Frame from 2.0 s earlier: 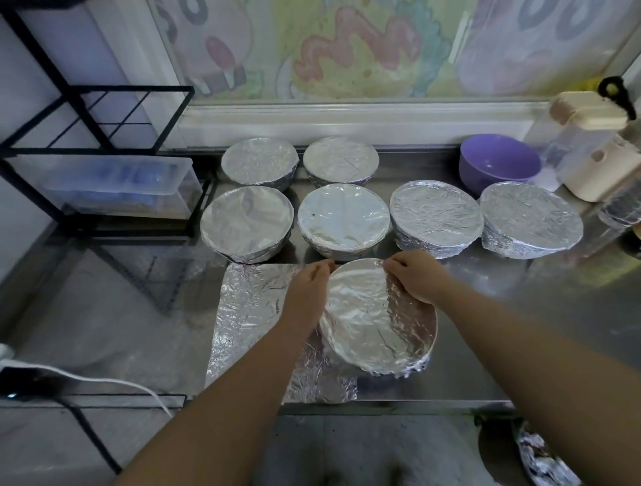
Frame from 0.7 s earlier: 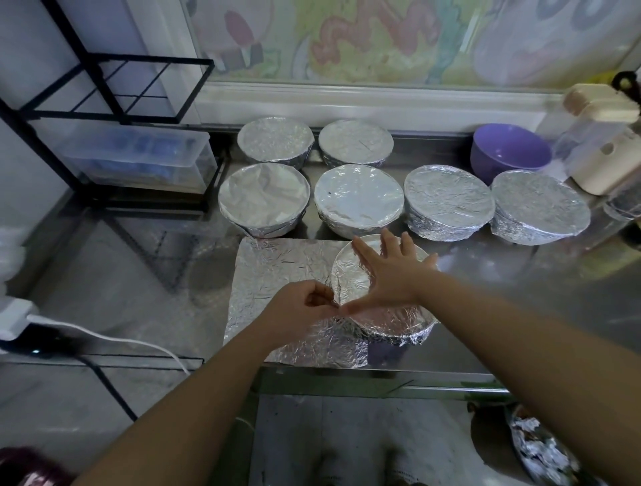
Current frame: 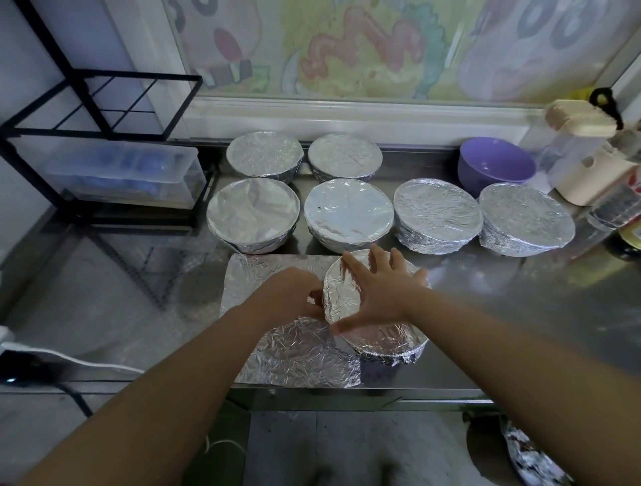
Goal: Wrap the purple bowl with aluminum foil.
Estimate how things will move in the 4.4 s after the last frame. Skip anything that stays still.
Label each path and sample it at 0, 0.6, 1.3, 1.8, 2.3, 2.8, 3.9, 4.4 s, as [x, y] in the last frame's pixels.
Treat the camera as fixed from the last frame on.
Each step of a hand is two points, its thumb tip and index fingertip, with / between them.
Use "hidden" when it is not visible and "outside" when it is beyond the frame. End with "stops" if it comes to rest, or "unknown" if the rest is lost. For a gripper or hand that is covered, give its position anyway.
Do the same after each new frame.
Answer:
left hand: [329, 318]/[321, 306] [315, 309]/[314, 308] [325, 281]/[351, 296] [315, 280]/[328, 278] [332, 324]/[328, 315] [330, 322]/[326, 305] [317, 320]/[321, 302] [328, 321]/[332, 313]
right hand: [332, 336]/[344, 253] [323, 315]/[358, 242] [333, 331]/[350, 251] [333, 308]/[369, 238] [336, 331]/[358, 247] [334, 330]/[358, 246] [338, 334]/[349, 249] [340, 334]/[350, 250]

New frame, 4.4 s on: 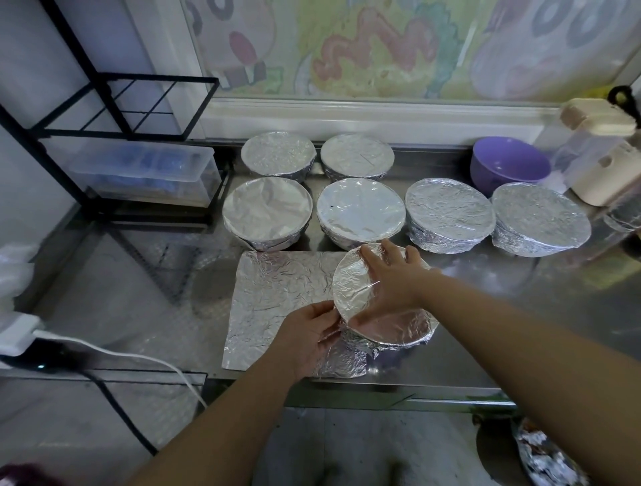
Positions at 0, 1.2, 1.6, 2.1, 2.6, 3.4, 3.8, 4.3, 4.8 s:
left hand: [340, 317]/[344, 310] [344, 324]/[342, 301] [341, 323]/[340, 316] [340, 319]/[338, 316] [342, 305]/[367, 313] [333, 306]/[363, 304] [325, 307]/[348, 303] [323, 276]/[333, 274] [345, 320]/[342, 307]
right hand: [352, 330]/[362, 248] [349, 329]/[365, 247] [348, 332]/[364, 248] [347, 333]/[366, 249] [345, 332]/[367, 248] [340, 317]/[372, 242] [341, 319]/[372, 244] [348, 293]/[388, 241] [350, 332]/[365, 246]

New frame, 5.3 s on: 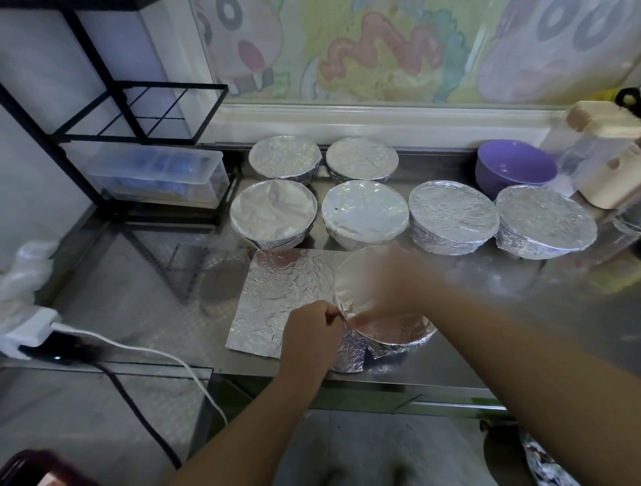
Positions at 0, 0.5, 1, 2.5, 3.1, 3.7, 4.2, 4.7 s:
left hand: [340, 315]/[342, 316] [355, 333]/[365, 317] [330, 309]/[346, 292] [357, 342]/[367, 307] [354, 330]/[333, 303] [338, 318]/[341, 312] [344, 322]/[344, 317] [341, 280]/[352, 299]
right hand: [350, 331]/[369, 248] [349, 328]/[369, 246] [346, 309]/[383, 241] [345, 317]/[378, 245] [350, 330]/[368, 247] stops

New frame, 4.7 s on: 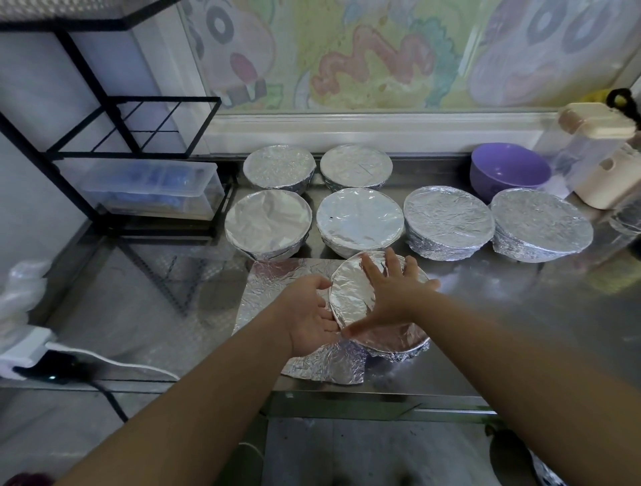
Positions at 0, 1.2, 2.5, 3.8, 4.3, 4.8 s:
left hand: [336, 291]/[348, 309] [339, 262]/[353, 287] [315, 257]/[341, 264] [347, 338]/[345, 330] [341, 329]/[344, 340] [360, 354]/[351, 327]
right hand: [344, 340]/[364, 256] [342, 340]/[363, 256] [337, 332]/[365, 254] [332, 325]/[366, 252] [332, 326]/[365, 252] [342, 314]/[384, 251]

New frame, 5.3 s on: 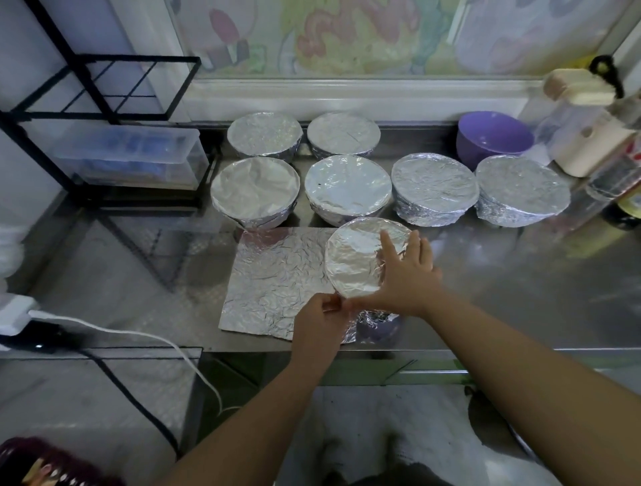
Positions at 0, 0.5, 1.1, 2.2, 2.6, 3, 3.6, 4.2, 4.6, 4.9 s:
purple bowl covered with aluminum foil: [375, 270] [375, 270] [374, 269] [380, 263] [381, 262] stops
left hand: [353, 304]/[343, 300] [353, 310]/[350, 306] [342, 282]/[350, 294] [350, 288]/[360, 293] [352, 287]/[362, 287] [348, 296]/[355, 293] [355, 292]/[366, 292] [355, 292]/[367, 289] stops
right hand: [341, 308]/[386, 230] [340, 307]/[385, 231] [340, 303]/[390, 232] [361, 323]/[363, 313] [366, 320]/[371, 324] [380, 313]/[374, 311] [367, 316]/[367, 314] [382, 325]/[395, 333] [374, 317]/[388, 299] [384, 307]/[388, 302]

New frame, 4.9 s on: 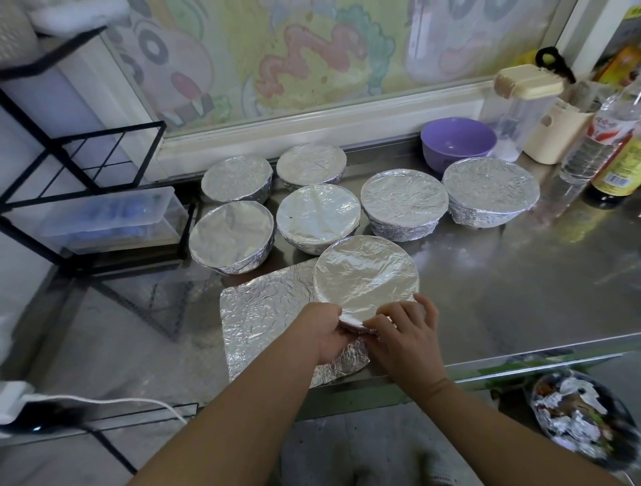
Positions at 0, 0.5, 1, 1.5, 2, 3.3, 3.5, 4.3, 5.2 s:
left hand: [343, 321]/[354, 313] [342, 312]/[350, 311] [344, 310]/[343, 302] [343, 320]/[350, 308] [333, 331]/[336, 330] [351, 333]/[347, 320] [344, 332]/[350, 319] [332, 313]/[333, 313] [340, 318]/[349, 307]
right hand: [373, 332]/[375, 326] [362, 262]/[389, 230] [364, 267]/[398, 241] [347, 281]/[387, 245] [341, 312]/[376, 241] [342, 297]/[383, 243] [352, 291]/[386, 245] [386, 310]/[392, 325] [392, 309]/[389, 344]

